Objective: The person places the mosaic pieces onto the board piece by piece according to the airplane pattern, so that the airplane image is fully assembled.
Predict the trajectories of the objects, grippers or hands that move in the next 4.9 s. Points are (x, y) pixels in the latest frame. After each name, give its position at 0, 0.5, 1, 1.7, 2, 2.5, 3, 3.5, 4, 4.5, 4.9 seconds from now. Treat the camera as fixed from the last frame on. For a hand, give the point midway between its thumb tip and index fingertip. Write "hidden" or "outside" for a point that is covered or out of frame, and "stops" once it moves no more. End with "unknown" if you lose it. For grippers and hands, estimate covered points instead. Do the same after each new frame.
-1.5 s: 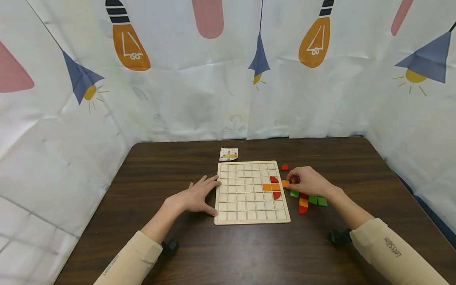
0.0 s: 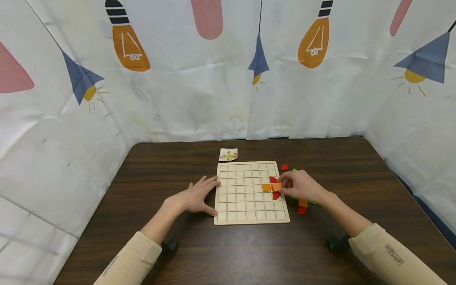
orange square tile: (277, 187) (272, 192) (271, 194) stops
right hand: (274, 190) (269, 195) (266, 198) (264, 199) (264, 199) (269, 194) (278, 186) (287, 181) (292, 177) stops

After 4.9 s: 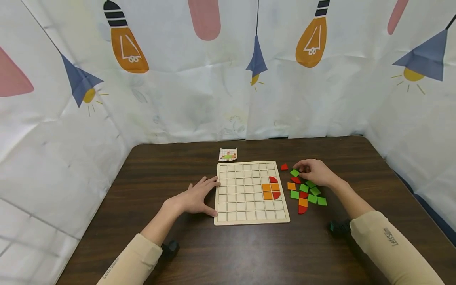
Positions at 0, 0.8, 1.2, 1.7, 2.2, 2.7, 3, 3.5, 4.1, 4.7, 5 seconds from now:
green square tile: (295, 173) (294, 172) (295, 170) (290, 172) (280, 178) (273, 180) (270, 182) (265, 183) (261, 186) (258, 187) (257, 188)
right hand: (292, 173) (292, 174) (292, 173) (287, 176) (277, 181) (270, 184) (266, 186) (261, 185) (256, 188) (253, 189) (252, 190)

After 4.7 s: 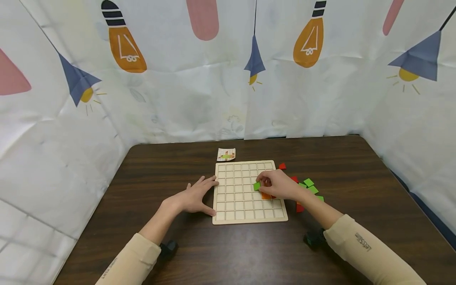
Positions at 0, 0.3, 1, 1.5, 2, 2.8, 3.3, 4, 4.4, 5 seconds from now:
green square tile: (309, 182) (309, 182) (309, 182) (309, 182) (309, 182) (307, 180) (306, 179) (306, 174) (299, 174) (284, 179)
right hand: (251, 188) (250, 189) (261, 185) (288, 177) (302, 180) (305, 182) (304, 183) (304, 177) (297, 177) (281, 182)

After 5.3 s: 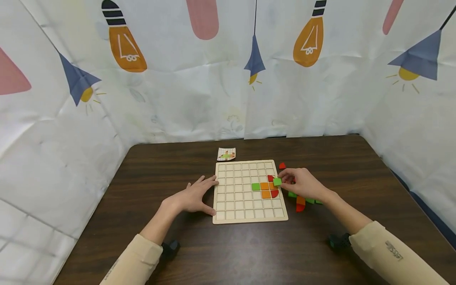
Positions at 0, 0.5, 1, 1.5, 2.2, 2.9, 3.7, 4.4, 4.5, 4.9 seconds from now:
green square tile: (277, 181) (269, 186) (263, 190) (260, 192) stops
right hand: (274, 184) (266, 188) (259, 193) (255, 195) (251, 197) (259, 193) (282, 185) (298, 184) stops

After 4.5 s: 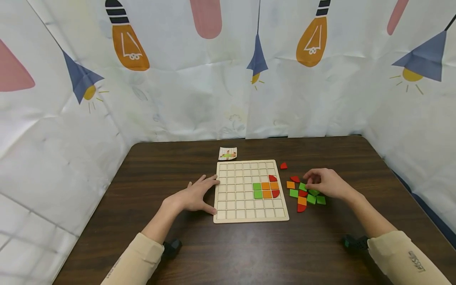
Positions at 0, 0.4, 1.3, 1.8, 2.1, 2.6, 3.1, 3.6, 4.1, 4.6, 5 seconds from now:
green square tile: (303, 186) (303, 183) (303, 179) (305, 177) (303, 175) (290, 174) (278, 177) (268, 179) (260, 182) (253, 184) (251, 185)
right hand: (300, 185) (300, 182) (301, 183) (302, 180) (300, 178) (287, 177) (275, 180) (265, 182) (255, 184) (248, 187) (245, 187)

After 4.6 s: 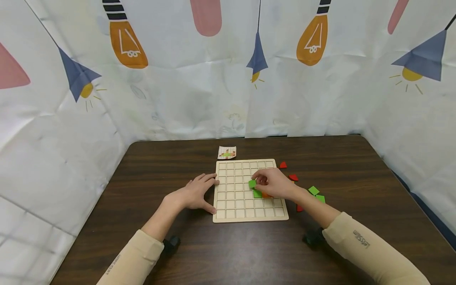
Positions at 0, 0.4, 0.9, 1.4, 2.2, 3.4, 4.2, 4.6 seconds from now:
right hand: (247, 186) (244, 186) (242, 188) (242, 188) (260, 187) (305, 186) (310, 187) (310, 188)

